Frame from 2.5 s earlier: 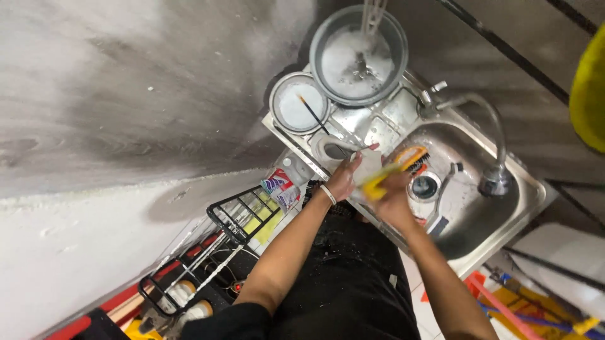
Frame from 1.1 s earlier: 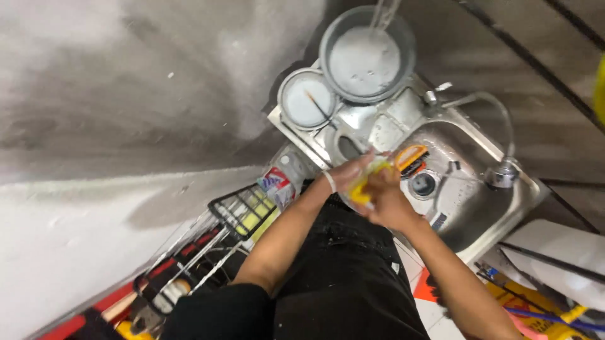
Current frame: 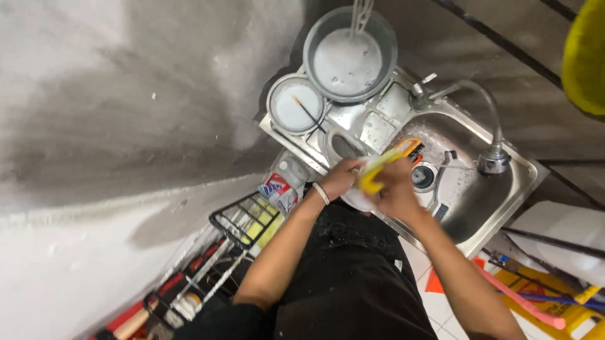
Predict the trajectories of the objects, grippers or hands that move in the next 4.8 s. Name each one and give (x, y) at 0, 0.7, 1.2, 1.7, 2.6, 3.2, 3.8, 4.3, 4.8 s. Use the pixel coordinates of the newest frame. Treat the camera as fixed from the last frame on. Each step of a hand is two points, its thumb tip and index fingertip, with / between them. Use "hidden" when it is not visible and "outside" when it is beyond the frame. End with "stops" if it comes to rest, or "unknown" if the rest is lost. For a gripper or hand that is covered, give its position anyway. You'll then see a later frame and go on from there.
white sneaker: (348, 166) (353, 164) (367, 165) (367, 174) (358, 165) (352, 157) (358, 155) (361, 168) (364, 165)
yellow scrub brush: (378, 170) (365, 196) (368, 190) (408, 177) (384, 184) (377, 182) (376, 173) (371, 168) (410, 161)
left hand: (366, 179)/(374, 169) (369, 202)/(372, 183) (368, 195)/(368, 180) (372, 188)/(364, 176) (361, 185)/(370, 171) (360, 166)/(363, 160) (373, 165)/(376, 162) (378, 160)/(382, 164) (370, 182)/(373, 167)
right hand: (360, 196)/(372, 189) (358, 208)/(370, 207) (357, 208)/(372, 206) (401, 177)/(403, 186) (374, 200)/(388, 196) (363, 203)/(378, 194) (355, 200)/(373, 189) (356, 194)/(372, 182) (379, 191)/(386, 175)

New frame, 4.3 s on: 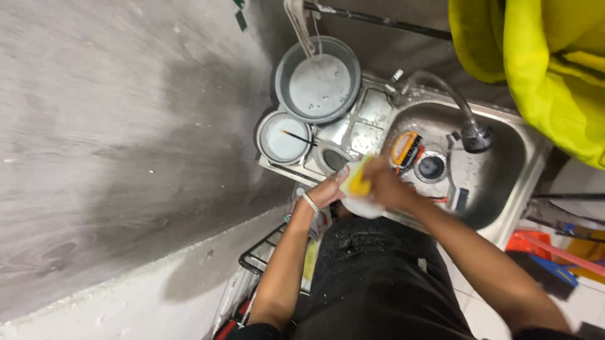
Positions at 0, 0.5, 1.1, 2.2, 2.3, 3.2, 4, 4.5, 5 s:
white sneaker: (348, 179) (356, 175) (346, 177) (343, 191) (348, 192) (360, 196) (345, 179) (351, 178) (356, 196)
yellow scrub brush: (359, 177) (385, 161) (423, 152) (315, 91) (311, 91) (359, 174) (378, 138) (375, 138) (371, 161)
left hand: (359, 168)/(368, 170) (367, 189)/(364, 174) (368, 196)/(376, 168) (361, 162)/(365, 153) (373, 158)/(372, 165) (382, 147)/(383, 143) (353, 117)/(356, 122) (359, 116)/(365, 125) (378, 166)/(373, 168)
right hand: (352, 205)/(365, 189) (367, 197)/(367, 180) (418, 154)/(423, 160) (315, 81)/(315, 81) (314, 81)/(314, 79) (355, 185)/(360, 178) (371, 170)/(383, 167) (367, 171)/(367, 161) (372, 154)/(378, 158)

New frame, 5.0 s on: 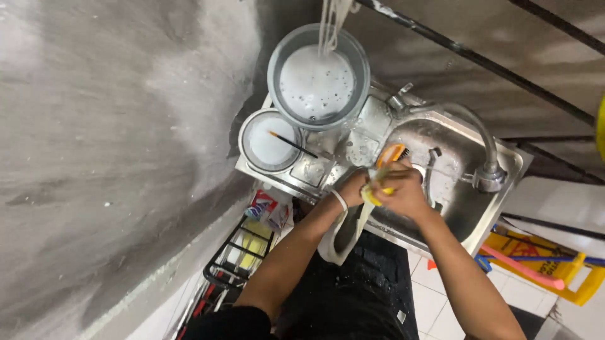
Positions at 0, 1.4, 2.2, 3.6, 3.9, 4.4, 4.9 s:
white sneaker: (352, 217) (352, 224) (348, 217) (356, 221) (356, 222) (352, 206) (358, 197)
yellow scrub brush: (377, 187) (379, 192) (389, 183) (375, 183) (376, 189) (375, 189) (407, 215)
left hand: (377, 188)/(371, 188) (374, 196)/(371, 194) (370, 197)/(368, 188) (369, 173)/(369, 170) (371, 167)/(372, 169) (358, 160)/(366, 152) (348, 217)/(340, 191)
right hand: (379, 180)/(384, 184) (384, 186)/(389, 199) (403, 174)/(401, 191) (361, 197)/(369, 198) (362, 201)/(367, 196) (375, 187)/(381, 198) (405, 225)/(417, 214)

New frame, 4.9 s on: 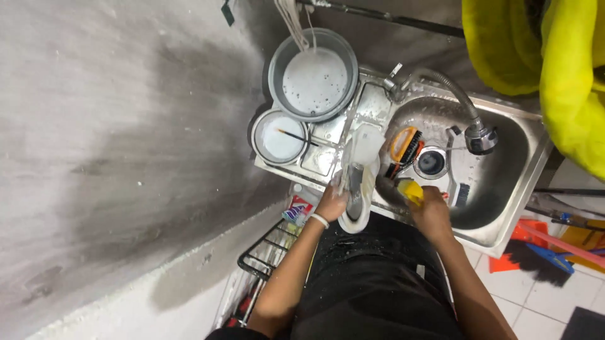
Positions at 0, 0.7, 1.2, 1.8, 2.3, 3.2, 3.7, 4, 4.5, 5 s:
white sneaker: (359, 178) (346, 161) (348, 149) (355, 151) (355, 149) (365, 178) (358, 182) (356, 181) (360, 190) (360, 190)
yellow scrub brush: (411, 192) (312, 74) (378, 185) (375, 160) (370, 161) (406, 175) (400, 164) (397, 169) (387, 156) (369, 175)
left hand: (350, 197)/(343, 175) (363, 178)/(337, 163) (367, 177)/(349, 159) (367, 178)/(350, 159) (366, 178)/(349, 160) (362, 191)/(348, 188) (345, 172)/(344, 156) (350, 171)/(351, 166) (359, 175)/(354, 176) (361, 176)/(351, 177)
right hand: (410, 202)/(422, 190) (311, 86)/(315, 74) (377, 191)/(381, 177) (375, 172)/(372, 162) (370, 165)/(368, 158) (409, 186)/(408, 167) (395, 170)/(400, 155) (389, 168)/(394, 161) (370, 169)/(378, 157) (355, 188)/(365, 170)

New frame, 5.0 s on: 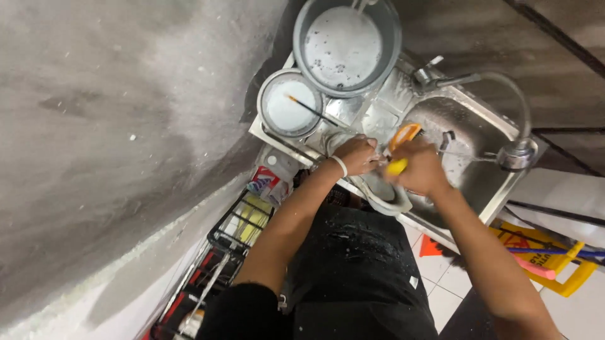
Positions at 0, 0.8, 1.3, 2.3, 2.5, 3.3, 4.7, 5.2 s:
white sneaker: (374, 181) (371, 173) (379, 187) (367, 188) (362, 174) (381, 159) (386, 151) (387, 152)
yellow scrub brush: (394, 168) (402, 183) (428, 196) (375, 77) (345, 43) (388, 182) (392, 142) (390, 138)
left hand: (381, 167)/(366, 165) (380, 167)/(368, 166) (378, 169)/(375, 166) (372, 189)/(352, 160) (371, 178)/(343, 147) (397, 164)/(375, 125) stops
right hand: (376, 179)/(390, 162) (389, 185)/(409, 183) (419, 185)/(431, 185) (380, 70)/(378, 72) (344, 59)/(356, 36) (381, 177)/(385, 158) (394, 148)/(397, 139) (386, 151)/(394, 148)

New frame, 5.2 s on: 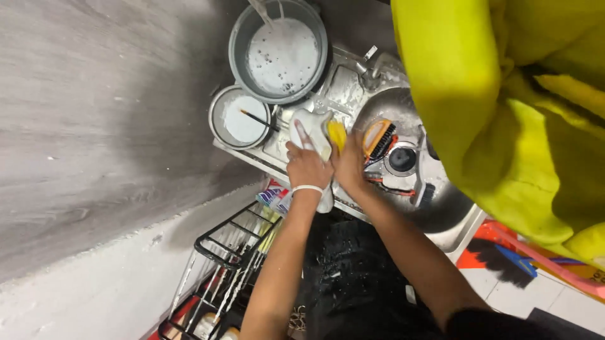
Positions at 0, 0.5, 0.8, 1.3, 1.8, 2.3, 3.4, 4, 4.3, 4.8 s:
white sneaker: (316, 149) (315, 153) (313, 154) (310, 154) (308, 158) (305, 176) (296, 175) (316, 177) (323, 171) (322, 170)
yellow scrub brush: (337, 135) (336, 172) (333, 165) (326, 154) (318, 133) (358, 143) (333, 142) (276, 59) (263, 71) (299, 164)
left hand: (333, 157)/(295, 121) (330, 158)/(296, 121) (325, 163)/(295, 123) (318, 163)/(293, 130) (314, 163)/(291, 139) (302, 176)/(284, 155) (297, 173)/(288, 162) (292, 188)/(292, 152) (300, 183)/(300, 154) (297, 184)/(291, 159)
right hand: (334, 149)/(344, 145) (331, 171)/(335, 156) (330, 166)/(331, 152) (323, 162)/(322, 148) (320, 150)/(320, 133) (348, 155)/(358, 127) (329, 145)/(341, 139) (271, 48)/(281, 66) (262, 59)/(270, 72) (294, 146)/(303, 162)

